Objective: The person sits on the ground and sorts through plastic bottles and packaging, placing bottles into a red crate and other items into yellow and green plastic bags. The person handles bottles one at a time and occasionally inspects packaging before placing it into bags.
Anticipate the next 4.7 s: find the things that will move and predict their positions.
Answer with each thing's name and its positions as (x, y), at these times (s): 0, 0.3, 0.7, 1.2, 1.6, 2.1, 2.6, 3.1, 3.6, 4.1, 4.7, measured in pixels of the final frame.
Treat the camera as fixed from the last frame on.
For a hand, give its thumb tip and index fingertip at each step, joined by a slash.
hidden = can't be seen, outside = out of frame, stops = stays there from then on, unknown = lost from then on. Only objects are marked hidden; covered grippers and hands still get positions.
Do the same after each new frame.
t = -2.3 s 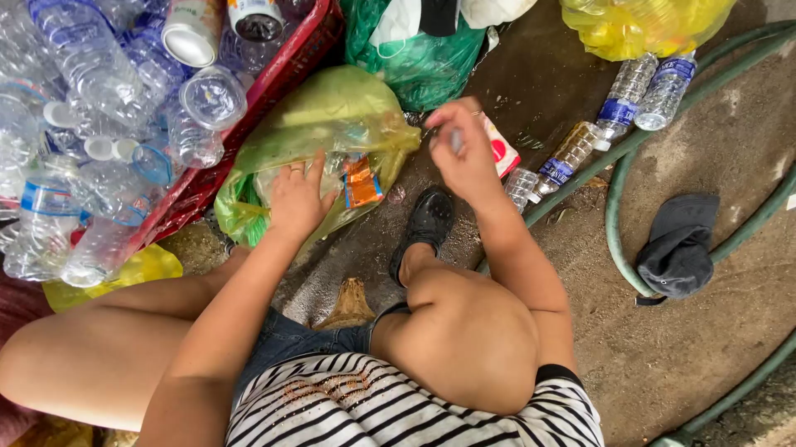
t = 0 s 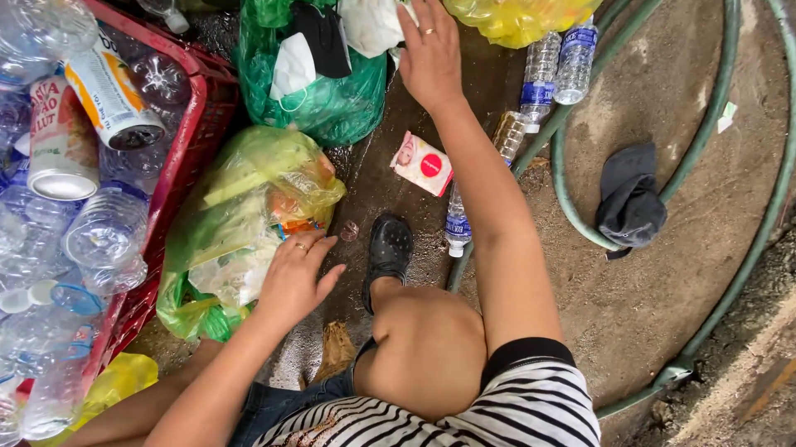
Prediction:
pink and white wipes packet with red circle: (422, 164) (422, 164) (416, 147) (260, 227) (259, 234) (258, 231) (264, 178) stops
large yellow plastic bag: (522, 17) (522, 17) (522, 17) (522, 17) (524, 29) (525, 39) (443, 141) (441, 138) (413, 138) stops
small yellow plastic bag: (109, 387) (109, 387) (109, 387) (109, 387) (109, 387) (109, 387) (109, 387) (109, 387) (109, 387) outside outside
clear water bottle with blue label: hidden hidden hidden hidden hidden hidden (400, 158) (398, 124) (444, 114) (254, 268) (602, 381)
left hand: (337, 266)/(327, 237) (341, 258)/(331, 228) (342, 250)/(332, 223) (267, 234)/(221, 211) (246, 234)/(230, 216) (248, 237)/(191, 210) (356, 216)/(372, 194) (344, 206)/(339, 189) outside outside (85, 92)/(7, 103)

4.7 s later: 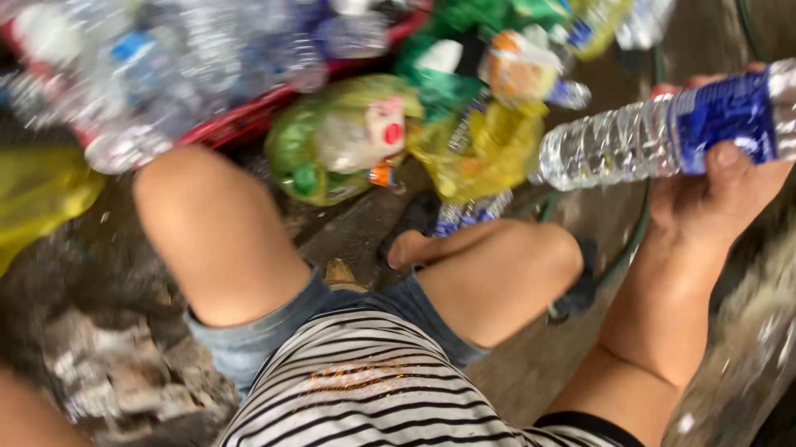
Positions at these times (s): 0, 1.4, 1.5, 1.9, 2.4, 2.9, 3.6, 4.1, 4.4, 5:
large yellow plastic bag: (479, 149) (479, 149) (479, 149) (479, 149) (479, 149) (479, 149) (483, 146) (523, 142) stops
small yellow plastic bag: (40, 199) (652, 273) (694, 278) (593, 295) (567, 271) (584, 267) stops
clear water bottle with blue label: (672, 130) outside outside hidden hidden hidden hidden hidden hidden hidden
clear water bottle with blue label: (468, 124) (468, 124) (468, 124) (468, 124) (468, 124) (468, 124) (441, 140) (465, 158) (419, 190) (382, 216)
right hand: (716, 147)/(747, 83) (780, 436)/outside (777, 423)/outside (559, 301)/(595, 284) (580, 321)/(586, 303) (609, 219)/(616, 205) (429, 147)/(450, 143) (444, 197)/(453, 168) (462, 156)/(444, 168) (424, 189)/(421, 183)

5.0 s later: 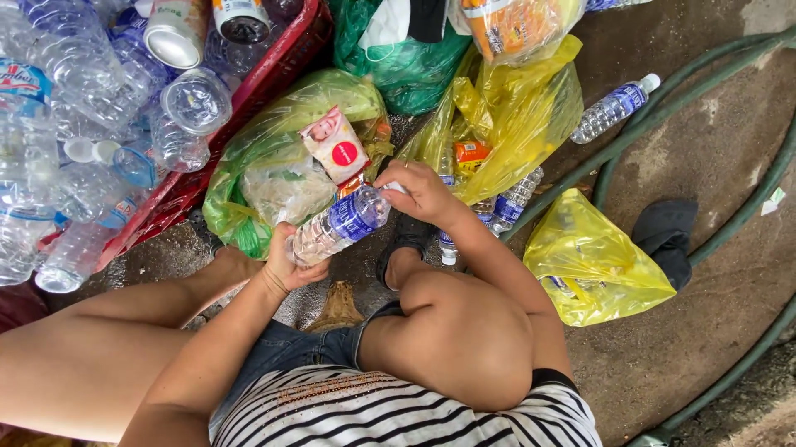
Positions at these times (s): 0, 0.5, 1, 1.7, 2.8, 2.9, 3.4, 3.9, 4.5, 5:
pink and white wipes packet with red circle: (336, 144) (336, 144) (336, 144) (382, 116) (432, 131) (434, 136) (458, 133) (459, 133) (440, 123) (370, 203)
clear water bottle with blue label: (343, 223) (339, 207) (336, 200) (307, 182) (345, 181) (344, 179) (339, 169) (318, 162) (337, 162) hidden
left hand: (292, 227)/(332, 239) (290, 229)/(331, 233) (304, 241)/(318, 223) (285, 232)/(275, 203) (318, 239)/(305, 182) (317, 237)/(304, 181) (323, 219)/(299, 170) (313, 206)/(289, 167) (343, 202)/(310, 151) (369, 209)/(367, 159)
right hand: (384, 191)/(382, 184) (386, 167)/(387, 158) (362, 131)/(364, 127) (386, 109)/(387, 91) (425, 142)/(417, 133) (423, 149)/(418, 143) (446, 147)/(477, 132) (487, 128)/(470, 114) (477, 125)/(473, 117) (415, 198)/(382, 175)

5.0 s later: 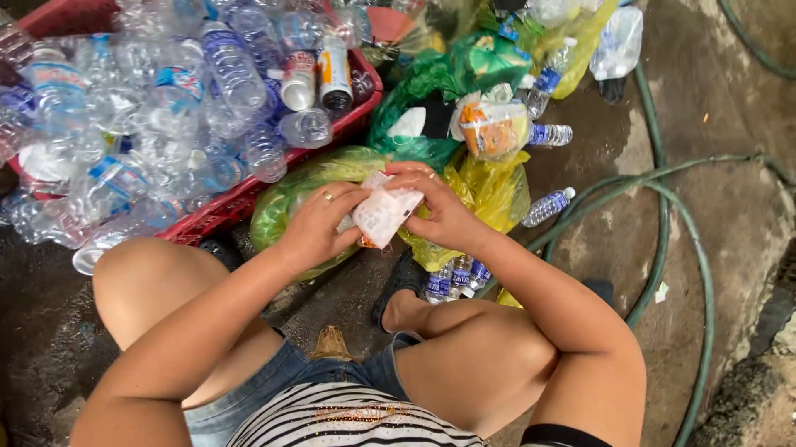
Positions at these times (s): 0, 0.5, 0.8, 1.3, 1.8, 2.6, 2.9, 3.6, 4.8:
pink and white wipes packet with red circle: (384, 211) (348, 182) (349, 183) (333, 186) (319, 179) (325, 199) (329, 204) (335, 157) (338, 188)
left hand: (361, 233)/(369, 188) (351, 197)/(345, 159) (350, 205)/(347, 152) (333, 189)/(351, 158) (308, 152)/(345, 157) (329, 153)/(365, 174) (335, 157)/(364, 179) (339, 215)/(336, 136) (348, 202)/(352, 199)
right hand: (406, 222)/(388, 197) (364, 221)/(343, 224) (368, 221)/(352, 209) (343, 212)/(349, 147) (344, 207)/(337, 171) (371, 208)/(352, 193) (365, 208)/(362, 202) (371, 169)/(374, 168) (367, 194)/(371, 190)

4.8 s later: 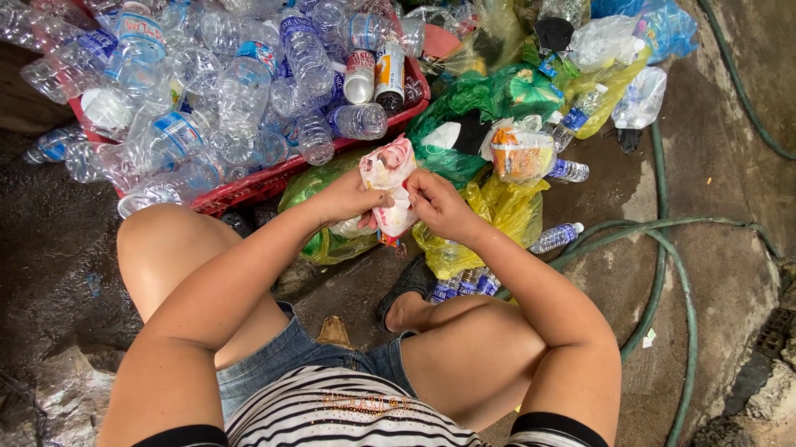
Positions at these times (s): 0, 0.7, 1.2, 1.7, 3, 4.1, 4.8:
pink and white wipes packet with red circle: (391, 186) (387, 188) (406, 180) (465, 188) (548, 314) stops
large yellow plastic bag: (491, 223) (491, 223) (491, 223) (491, 223) (484, 202) (484, 222) (484, 222)
cloudy plastic bottle with blue label: hidden hidden hidden hidden (441, 217) (475, 206) (468, 175)
left hand: (389, 201)/(391, 199) (375, 207)/(390, 185) (404, 201)/(401, 178) (368, 198)/(363, 186) (418, 247)/(434, 228) (401, 255)/(409, 241) (431, 214)/(429, 174)
right hand: (410, 198)/(415, 194) (433, 174)/(436, 183) (403, 195)/(411, 159) (402, 204)/(401, 169) (539, 269)/(544, 261) (477, 230)/(488, 223) (530, 133)/(524, 143)

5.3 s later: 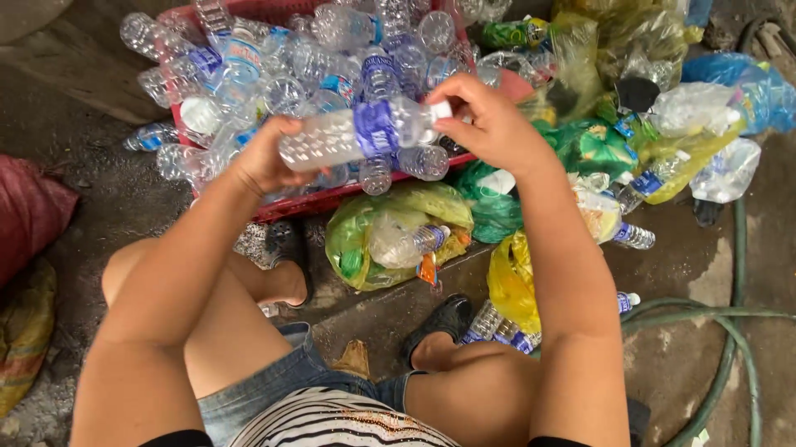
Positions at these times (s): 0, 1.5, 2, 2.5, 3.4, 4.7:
large yellow plastic bag: (514, 279) (514, 279) (514, 279) (511, 307) (482, 303) (520, 296)
cloudy plastic bottle with blue label: (361, 132) (258, 45) (233, 55) hidden hidden hidden
navy cloth with white print: hidden hidden hidden hidden (523, 271) (630, 291)
left hand: (296, 121)/(335, 130) (241, 57)/(220, 61) (245, 88)/(210, 47) (388, 228)/(403, 197) (444, 337)/(442, 334) (512, 321)/(524, 282)
right hand: (434, 127)/(432, 104) (329, 101)/(336, 62) (495, 173)/(502, 157) (507, 296)/(512, 286) (516, 311)/(537, 299) (683, 345)/(665, 338)

